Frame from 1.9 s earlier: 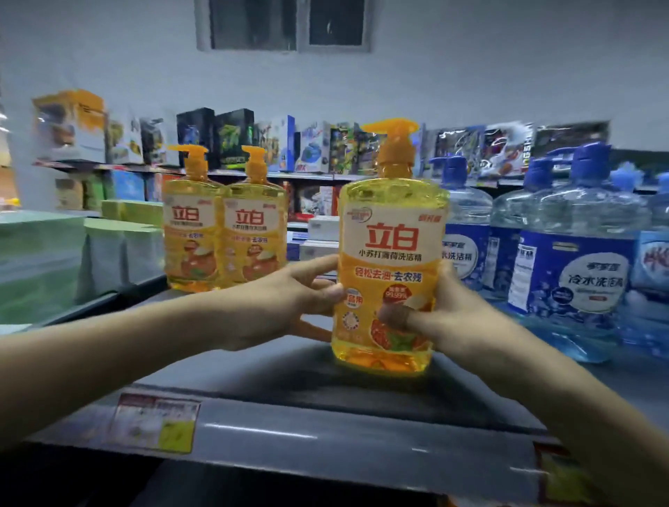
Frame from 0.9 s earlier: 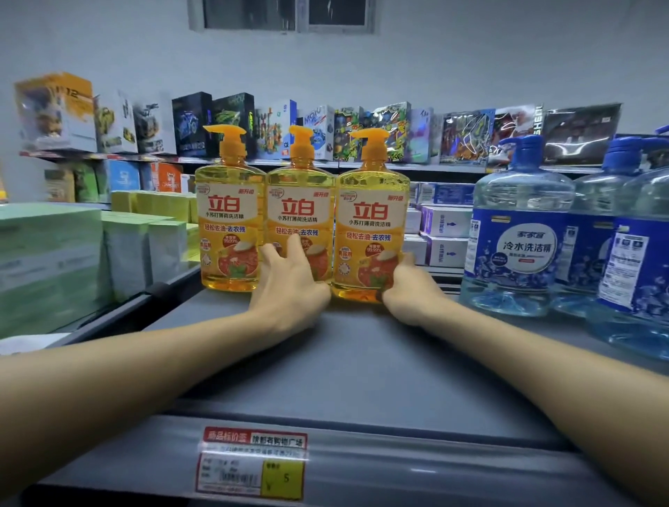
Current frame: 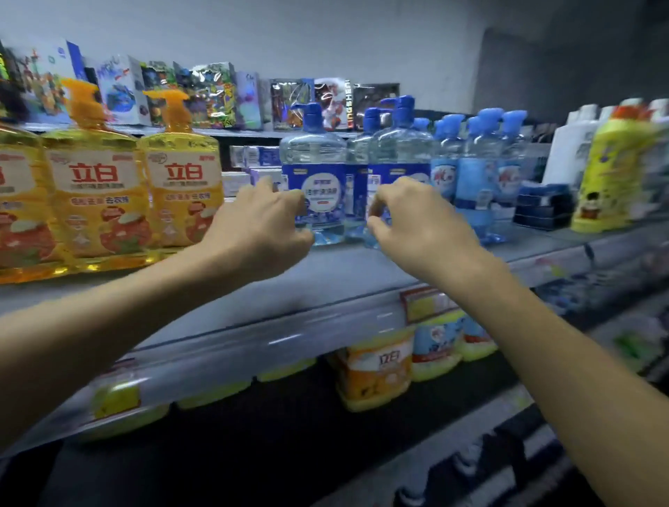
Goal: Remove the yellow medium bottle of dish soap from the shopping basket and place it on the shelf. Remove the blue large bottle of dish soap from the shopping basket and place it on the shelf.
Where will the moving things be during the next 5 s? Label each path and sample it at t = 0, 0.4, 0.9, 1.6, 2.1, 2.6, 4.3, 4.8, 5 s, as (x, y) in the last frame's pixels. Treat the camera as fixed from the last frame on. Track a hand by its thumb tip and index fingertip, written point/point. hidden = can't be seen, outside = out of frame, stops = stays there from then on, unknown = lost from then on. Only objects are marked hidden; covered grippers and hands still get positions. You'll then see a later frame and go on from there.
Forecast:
left hand: (310, 228)/(308, 206) (667, 410)/outside outside outside outside outside outside outside outside
right hand: (366, 211)/(374, 215) outside outside outside outside outside outside outside outside

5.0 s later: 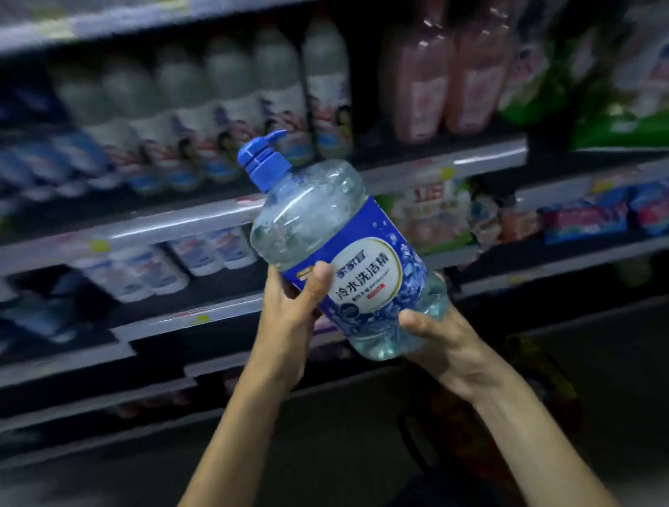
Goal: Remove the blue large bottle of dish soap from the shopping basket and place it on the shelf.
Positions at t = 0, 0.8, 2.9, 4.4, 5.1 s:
large blue pump bottle of dish soap: (347, 259) outside outside outside outside
right hand: (391, 326)/(383, 276) outside outside outside outside

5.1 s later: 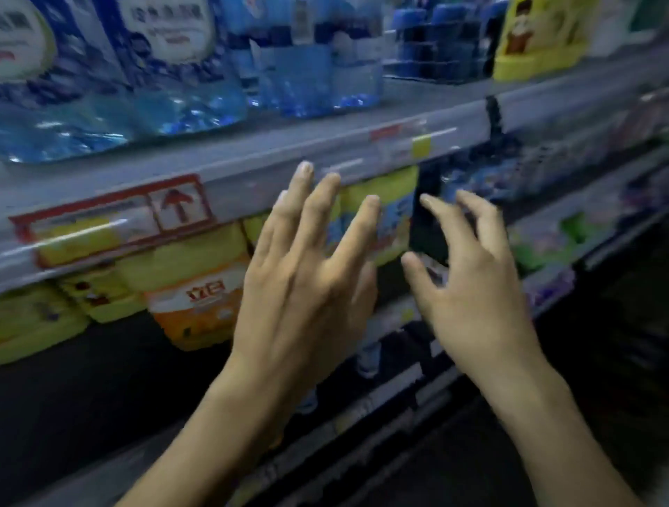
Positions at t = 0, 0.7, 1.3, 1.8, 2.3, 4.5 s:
large blue pump bottle of dish soap: hidden (641, 351) (641, 351) (641, 351) (641, 351) outside
left hand: (359, 261)/(359, 203) outside outside outside outside outside/(662, 282)
right hand: (404, 252)/(419, 192) outside outside outside outside outside

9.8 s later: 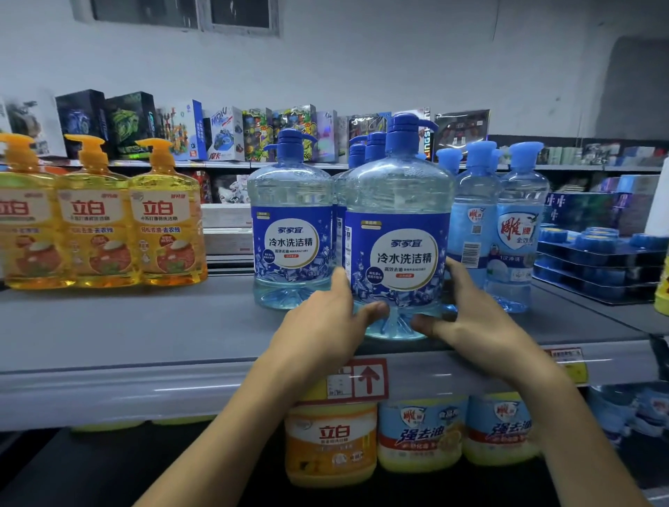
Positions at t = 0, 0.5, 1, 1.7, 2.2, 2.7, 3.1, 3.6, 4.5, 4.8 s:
large blue pump bottle of dish soap: (398, 240) (400, 240) (399, 239) (399, 236) (378, 243) stops
left hand: (388, 300)/(358, 283) (318, 281)/(267, 226) (309, 276)/(262, 240) (303, 288)/(282, 251) outside outside outside outside outside outside
right hand: (405, 321)/(422, 257) (384, 323)/(429, 245) (383, 322)/(428, 248) (396, 310)/(443, 230) outside unknown

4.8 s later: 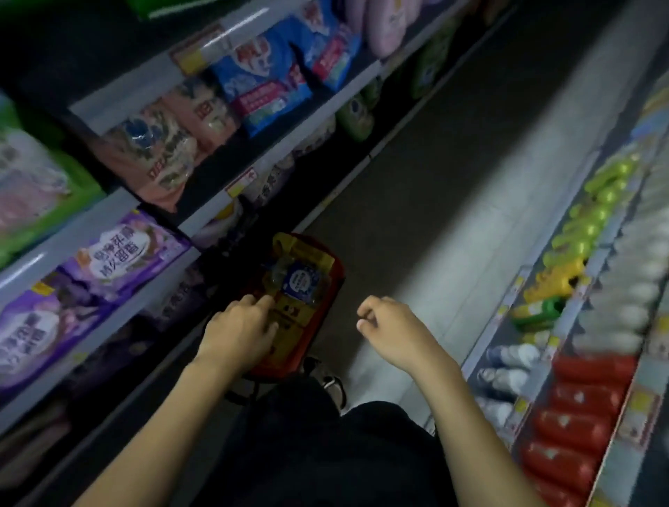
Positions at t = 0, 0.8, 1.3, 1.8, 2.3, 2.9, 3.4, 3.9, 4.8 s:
large blue pump bottle of dish soap: (296, 280) (296, 280) (283, 274) (264, 264) outside hidden hidden hidden hidden
right hand: (360, 318)/(358, 314) (327, 275)/(327, 277) unknown

